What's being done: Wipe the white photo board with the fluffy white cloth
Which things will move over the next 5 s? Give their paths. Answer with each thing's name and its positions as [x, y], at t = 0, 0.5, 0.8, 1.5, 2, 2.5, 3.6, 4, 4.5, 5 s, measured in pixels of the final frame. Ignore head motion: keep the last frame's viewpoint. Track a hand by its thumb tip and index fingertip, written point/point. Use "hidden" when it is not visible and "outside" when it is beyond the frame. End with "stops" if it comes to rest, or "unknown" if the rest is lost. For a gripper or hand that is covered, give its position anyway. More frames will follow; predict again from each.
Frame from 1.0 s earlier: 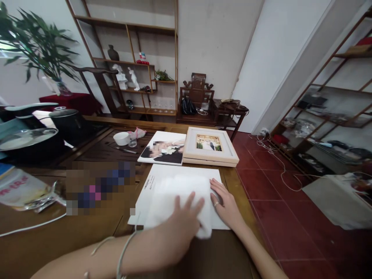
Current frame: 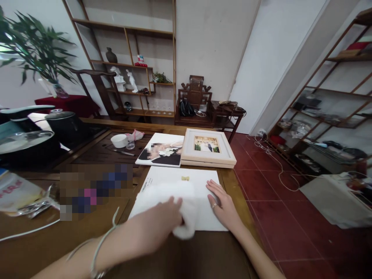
fluffy white cloth: [169, 204] [168, 180] [173, 228] [152, 203] [154, 175] hidden [149, 179] [162, 220] [167, 188] [168, 200]
left hand: [163, 226]/[176, 223] [166, 200]/[179, 198] [177, 251]/[183, 252] [158, 223]/[164, 231] [147, 193]/[164, 194] unknown

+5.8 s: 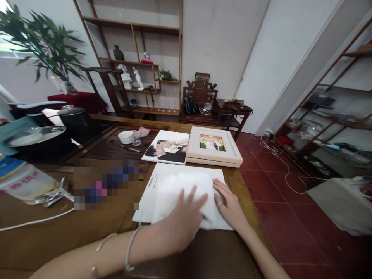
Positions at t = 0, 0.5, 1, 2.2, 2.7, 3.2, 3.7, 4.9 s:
fluffy white cloth: [185, 197] [188, 206] [191, 179] [188, 179] [186, 182] [171, 183] [165, 176] [155, 220]
left hand: [200, 228]/[202, 220] [210, 232]/[206, 226] [208, 200]/[209, 197] [197, 198]/[203, 198] [188, 204]/[202, 201] [171, 207]/[185, 203] [162, 198]/[175, 199] [145, 250]/[160, 254]
right hand: [217, 194]/[211, 184] [218, 196]/[211, 184] [222, 187]/[218, 178] [217, 194]/[211, 185] stops

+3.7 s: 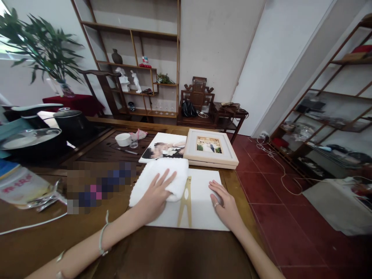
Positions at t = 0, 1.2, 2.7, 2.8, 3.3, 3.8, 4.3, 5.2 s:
fluffy white cloth: [162, 178] [151, 223] [161, 217] [163, 217] [171, 192] [174, 187] [186, 206] [197, 203]
left hand: [159, 200]/[171, 201] [140, 253]/[156, 257] [156, 248]/[175, 245] [156, 252]/[178, 250] [176, 217]/[186, 216] [183, 208]/[192, 205] [200, 234]/[203, 223] [210, 236]/[210, 230]
right hand: [213, 195]/[207, 187] [213, 195]/[207, 187] [212, 194]/[207, 186] [212, 195]/[207, 186] [212, 195]/[207, 186] [213, 195]/[207, 187] [215, 196]/[207, 186] [227, 184]/[220, 179]

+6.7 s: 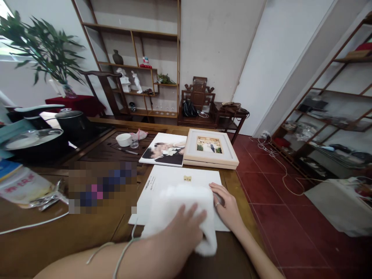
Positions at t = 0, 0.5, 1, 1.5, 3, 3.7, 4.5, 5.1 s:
fluffy white cloth: [182, 214] [173, 175] [145, 218] [156, 180] [186, 181] [187, 181] [190, 179] [179, 197]
left hand: [192, 245]/[199, 239] [172, 192]/[184, 187] [155, 230]/[163, 234] [150, 201]/[165, 203] [197, 199]/[202, 195] [197, 204]/[202, 198] [200, 196]/[208, 192] [184, 214]/[195, 213]

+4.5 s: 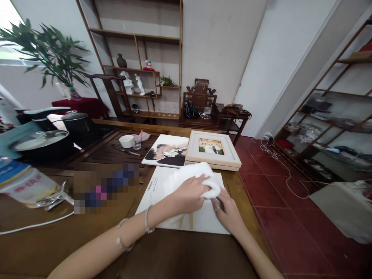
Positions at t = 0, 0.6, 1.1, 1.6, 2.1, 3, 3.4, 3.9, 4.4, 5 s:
fluffy white cloth: [192, 181] [181, 199] [183, 179] [160, 176] [153, 200] [182, 176] [187, 217] [206, 178] [189, 197] [198, 220]
left hand: [202, 198]/[210, 194] [186, 216]/[197, 215] [185, 194]/[196, 194] [149, 189]/[163, 192] [139, 221]/[155, 223] [187, 190]/[197, 188] [206, 243]/[206, 238] [212, 186]/[218, 191] [203, 217]/[206, 214] [215, 259]/[216, 248]

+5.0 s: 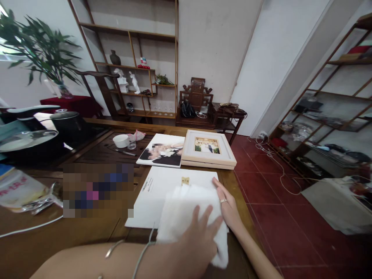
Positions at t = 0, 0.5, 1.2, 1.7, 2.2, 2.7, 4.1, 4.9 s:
fluffy white cloth: [194, 219] [180, 178] [180, 184] [152, 186] [156, 177] [156, 210] [183, 182] [192, 201]
left hand: [210, 256]/[211, 246] [185, 194]/[195, 192] [183, 204]/[195, 202] [149, 208]/[162, 210] [151, 196]/[166, 195] [129, 229]/[153, 237] [190, 202]/[198, 197] [203, 230]/[207, 224]
right hand: [218, 188]/[213, 179] [209, 196]/[205, 184] [209, 197]/[205, 185] [209, 196]/[205, 185] [209, 196]/[205, 185] [209, 196]/[205, 184] [210, 197]/[205, 185] [218, 187]/[213, 180]

